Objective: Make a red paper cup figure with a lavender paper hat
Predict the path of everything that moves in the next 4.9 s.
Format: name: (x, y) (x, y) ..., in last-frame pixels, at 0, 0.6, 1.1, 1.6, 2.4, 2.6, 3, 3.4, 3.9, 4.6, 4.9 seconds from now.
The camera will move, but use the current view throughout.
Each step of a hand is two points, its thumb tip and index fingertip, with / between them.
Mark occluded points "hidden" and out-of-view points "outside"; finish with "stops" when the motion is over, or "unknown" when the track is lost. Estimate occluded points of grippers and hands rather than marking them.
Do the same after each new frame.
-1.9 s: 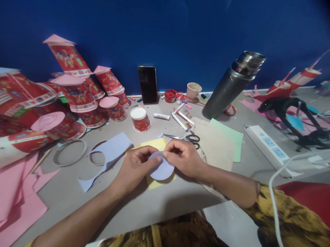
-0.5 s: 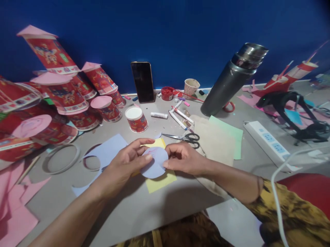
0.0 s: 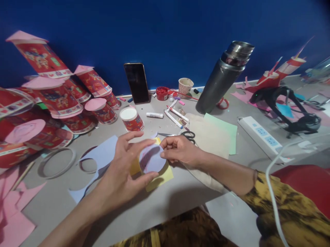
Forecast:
lavender paper circle: (152, 159) (158, 165) (160, 160) (159, 159) (160, 159) (159, 157) (159, 157) (156, 157) (159, 162) (160, 157) (158, 157)
left hand: (153, 167)/(154, 144) (162, 177)/(160, 161) (162, 170)/(157, 165) (158, 170)/(155, 169) (154, 167)/(155, 162) (154, 165)/(155, 157) (153, 163)/(154, 157) (155, 162)/(153, 155) (156, 169)/(158, 155) (155, 162)/(155, 161) (156, 164)/(154, 167)
right hand: (159, 157)/(160, 154) (163, 160)/(154, 154) (167, 149)/(161, 149) (174, 157)/(168, 165) (176, 168)/(175, 173) (174, 167)/(166, 166) (170, 160)/(166, 159) (169, 161)/(157, 155) (168, 158)/(165, 158) (171, 158)/(164, 159) (168, 159)/(163, 161)

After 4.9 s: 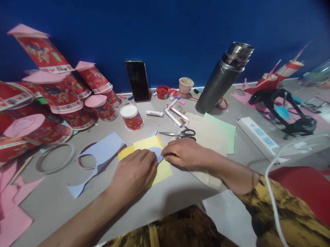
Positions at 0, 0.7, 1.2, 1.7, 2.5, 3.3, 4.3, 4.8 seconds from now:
white glue stick: (155, 113) (155, 113) (155, 113) (155, 113) (154, 111) (166, 148) (159, 150) (159, 148)
left hand: (155, 160)/(152, 164) (153, 160)/(155, 155) (152, 150)/(152, 148) (150, 151)/(153, 155) (148, 153)/(153, 155) (153, 153)/(159, 154) (153, 154)/(158, 158) (152, 154)/(157, 157)
right hand: (167, 156)/(162, 158) (165, 157)/(151, 159) (163, 159)/(153, 155) (166, 153)/(165, 156) (157, 112)/(160, 112) (162, 152)/(163, 151) (156, 154)/(160, 155) (157, 150)/(160, 150)

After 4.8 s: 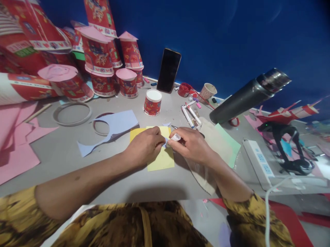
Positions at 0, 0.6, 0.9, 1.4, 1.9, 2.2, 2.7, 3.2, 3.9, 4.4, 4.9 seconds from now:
lavender paper circle: (165, 143) (166, 144) (167, 145) (166, 144) (163, 146) (163, 147) (163, 148) (161, 149) (166, 133) (167, 129) (165, 131)
white glue stick: (174, 139) (173, 139) (181, 138) (176, 143) (185, 116) (180, 115) (179, 119) stops
left hand: (161, 142)/(163, 147) (162, 142)/(164, 145) (162, 142)/(163, 145) (162, 143)/(164, 146) (162, 132)/(165, 130) (159, 140)/(158, 135) (159, 141)/(158, 140) (156, 130)/(158, 126) (170, 138)/(167, 139) (172, 139)/(168, 138) (173, 141)/(168, 141)
right hand: (171, 140)/(172, 141) (169, 141)/(170, 142) (176, 141)/(179, 143) (173, 145)/(175, 147) (187, 121)/(185, 119) (183, 118)/(181, 118) (175, 129)/(175, 130) (164, 145)/(165, 140) (175, 132)/(173, 130) (174, 137)/(173, 139) (170, 140)/(169, 141)

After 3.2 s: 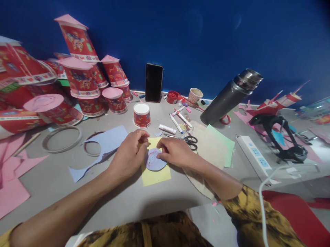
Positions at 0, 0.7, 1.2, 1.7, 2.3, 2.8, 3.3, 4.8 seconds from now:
lavender paper circle: (156, 160) (156, 144) (156, 141) (155, 143) (156, 143) (155, 144) (156, 142) (159, 149)
left hand: (147, 143)/(149, 138) (159, 150)/(158, 150) (161, 151)/(158, 149) (162, 152)/(159, 152) (162, 152)/(156, 155) (161, 149)/(158, 154) (160, 148)/(155, 157) (164, 158)/(164, 157)
right hand: (158, 155)/(159, 150) (164, 143)/(163, 140) (162, 149)/(164, 149) (160, 152)/(161, 151) (157, 154)/(159, 154) (158, 149)/(159, 153) (157, 151)/(159, 154) (162, 143)/(160, 149)

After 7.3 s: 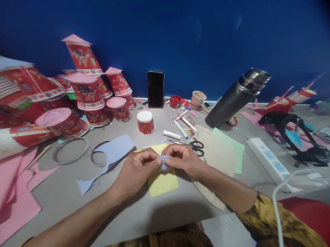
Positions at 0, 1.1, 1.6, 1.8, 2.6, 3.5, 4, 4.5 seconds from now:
lavender paper circle: (164, 162) (162, 161) (162, 160) (163, 157) (158, 150) (161, 148) (161, 148) (160, 153)
left hand: (164, 159)/(160, 168) (160, 151)/(157, 161) (161, 152)/(158, 162) (161, 153)/(155, 161) (154, 145)/(152, 152) (152, 143)/(155, 151) (159, 151)/(156, 156) (163, 155)/(165, 154)
right hand: (164, 161)/(166, 161) (165, 156)/(167, 159) (166, 155)/(169, 159) (171, 146)/(169, 157) (168, 155)/(169, 158) (168, 155)/(170, 157) (170, 150)/(170, 155) (167, 160)/(168, 161)

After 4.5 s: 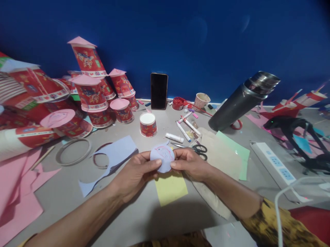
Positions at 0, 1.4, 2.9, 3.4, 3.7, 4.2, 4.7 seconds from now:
lavender paper circle: (162, 157) (153, 161) (156, 164) (160, 152) (158, 156) (160, 156) (164, 157)
white glue stick: (174, 138) (174, 138) (161, 159) (163, 157) (163, 163) (173, 162) (167, 164)
left hand: (166, 160)/(168, 159) (149, 146)/(162, 150) (146, 142)/(165, 149) (152, 143)/(159, 149) (156, 154)/(152, 162) (158, 153)/(151, 161) (166, 163)/(159, 148)
right hand: (170, 165)/(171, 166) (196, 130)/(195, 130) (166, 166)/(163, 162) (172, 161)/(164, 162) (171, 165)/(163, 167) (173, 165)/(172, 161) (167, 170)/(166, 165)

